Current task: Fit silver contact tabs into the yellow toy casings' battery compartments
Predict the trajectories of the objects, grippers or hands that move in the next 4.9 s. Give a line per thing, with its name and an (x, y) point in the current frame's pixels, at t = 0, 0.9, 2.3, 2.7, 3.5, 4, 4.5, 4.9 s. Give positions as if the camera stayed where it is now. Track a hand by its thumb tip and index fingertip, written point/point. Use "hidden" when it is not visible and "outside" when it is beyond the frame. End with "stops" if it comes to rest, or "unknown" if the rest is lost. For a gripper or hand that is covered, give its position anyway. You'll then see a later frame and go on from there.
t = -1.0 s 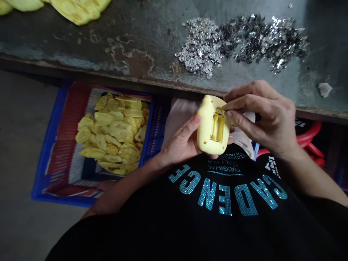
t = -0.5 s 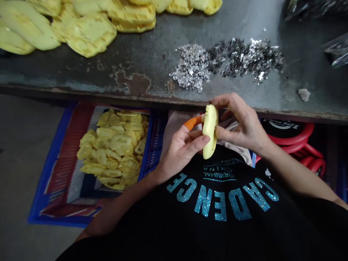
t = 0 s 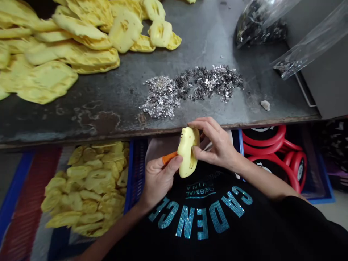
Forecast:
yellow toy casing: (188, 152) (172, 141) (174, 143) (174, 144) (173, 144) (173, 143) (180, 145) (186, 153)
silver contact tab: hidden hidden hidden hidden hidden (220, 113) (208, 124) (191, 140)
left hand: (181, 156)/(183, 153) (162, 142)/(170, 126) (161, 141)/(175, 133) (161, 142)/(174, 134) (164, 142)/(175, 135) (162, 143)/(174, 135) (168, 141)/(181, 132) (171, 143)/(189, 136)
right hand: (192, 148)/(186, 128) (225, 103)/(223, 104) (211, 106)/(209, 108) (206, 108)/(206, 110) (221, 99)/(219, 99) (224, 113)/(223, 114) (217, 112)/(216, 115) (193, 145)/(193, 142)

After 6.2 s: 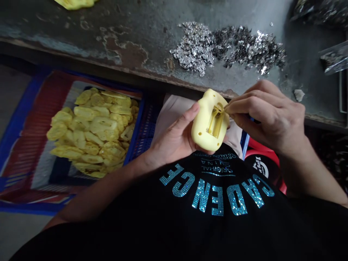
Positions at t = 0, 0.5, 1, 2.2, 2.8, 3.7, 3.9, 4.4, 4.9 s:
yellow toy casing: (210, 121) (213, 117) (171, 99) (172, 130) (201, 106) (209, 127) stops
silver contact tab: hidden hidden hidden hidden (255, 85) (223, 100) (225, 101) stops
left hand: (204, 101)/(223, 106) (213, 129)/(212, 105) unknown
right hand: (229, 115)/(224, 116) (214, 117)/(214, 89) (178, 91)/(164, 62) (184, 120)/(179, 112) (259, 87)/(255, 88) (228, 104)/(220, 103) (230, 105)/(224, 104) (234, 108)/(225, 103) (234, 109)/(227, 102)

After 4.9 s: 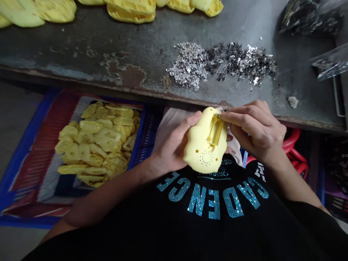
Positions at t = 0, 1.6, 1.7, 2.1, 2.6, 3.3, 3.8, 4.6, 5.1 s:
yellow toy casing: (206, 141) (158, 104) (158, 101) (174, 103) (182, 110) (183, 112) (194, 120) (202, 133) (203, 131)
silver contact tab: hidden hidden hidden hidden hidden (228, 91) (209, 107) (210, 121) (208, 120)
left hand: (211, 113)/(224, 124) (166, 132)/(154, 84) (156, 117)/(155, 85) (158, 102)/(183, 99) (164, 105)/(191, 104) (162, 101)/(194, 104) (181, 100)/(210, 111) (195, 113)/(221, 121) (191, 110)/(217, 115)
right hand: (226, 123)/(218, 118) (206, 95)/(204, 94) (223, 81)/(217, 81) (236, 89)/(232, 91) (230, 91)/(225, 94) (232, 92)/(230, 91) (212, 110)/(209, 112) (217, 123)/(209, 125) (212, 129)/(209, 127)

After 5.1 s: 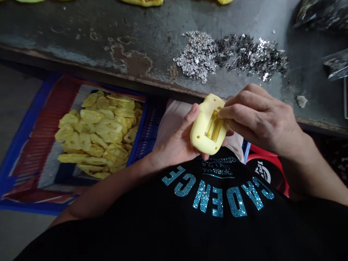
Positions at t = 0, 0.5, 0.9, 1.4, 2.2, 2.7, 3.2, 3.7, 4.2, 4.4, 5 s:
yellow toy casing: (210, 125) (210, 122) (212, 124) (216, 129) (217, 127) (215, 126) (217, 125) (219, 116) (202, 115) (183, 100) (197, 107)
silver contact tab: (217, 113) (220, 110) (220, 118) (225, 121) (226, 120) (225, 113) hidden hidden hidden hidden hidden
left hand: (201, 101)/(224, 109) (203, 101)/(226, 110) (205, 105)/(223, 108) (212, 113)/(230, 116) (215, 113)/(226, 115) (213, 111)/(225, 116) (216, 118)/(218, 108) (217, 131)/(217, 114) (200, 120)/(201, 95) (174, 98)/(183, 87) (185, 93)/(202, 95)
right hand: (221, 122)/(217, 120) (229, 114)/(222, 118) (225, 117)/(223, 120) (230, 120)/(231, 124) (230, 118)/(230, 119) (228, 115)/(226, 115) (223, 124)/(221, 103) (221, 116)/(228, 90) (210, 109)/(207, 89) (221, 76)/(215, 78) (211, 78)/(217, 87)

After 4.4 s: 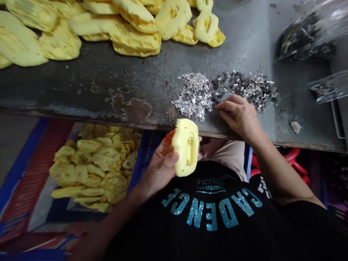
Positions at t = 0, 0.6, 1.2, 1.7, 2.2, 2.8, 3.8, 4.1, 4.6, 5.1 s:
yellow toy casing: (185, 147) (199, 153) (216, 174) (216, 170) (213, 170) (217, 174) (220, 172) (222, 177) (221, 173) (221, 166)
silver contact tab: hidden (213, 130) (221, 163) (220, 163) (219, 159) (224, 163) (224, 166) (225, 166) (226, 162) (226, 160)
left hand: (177, 151)/(184, 130) (188, 148)/(203, 135) (212, 176)/(217, 142) (215, 179)/(208, 139) (202, 163)/(223, 153) (211, 177)/(223, 148) (218, 179)/(219, 143) (220, 180)/(229, 155) (215, 174)/(225, 156) (220, 172)/(218, 142)
right hand: (219, 110)/(213, 111) (211, 128)/(217, 130) (223, 161)/(228, 169) (216, 165)/(223, 164) (228, 160)/(223, 161) (227, 165)/(224, 164) (225, 165)/(230, 170) (228, 164)/(232, 170) (231, 166)/(225, 164) (228, 163)/(225, 139)

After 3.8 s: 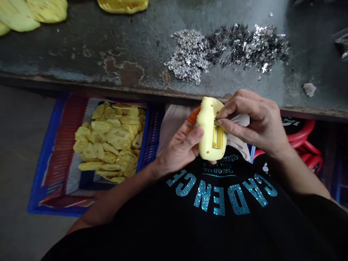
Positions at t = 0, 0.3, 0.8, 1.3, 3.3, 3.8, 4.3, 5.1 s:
yellow toy casing: outside outside outside outside outside outside (206, 106) (216, 130)
left hand: (206, 126)/(214, 103) (207, 123)/(225, 114) (203, 122)/(220, 117) (209, 120)/(212, 101) (119, 130)/(97, 120) (122, 114)/(118, 103) (194, 89)/(187, 82) (213, 112)/(223, 128)
right hand: (218, 121)/(223, 125) (220, 119)/(225, 125) (225, 122)/(218, 119) (221, 118)/(219, 95) (193, 3)/(190, 6) outside (232, 100)/(220, 103) (260, 85)/(257, 85)

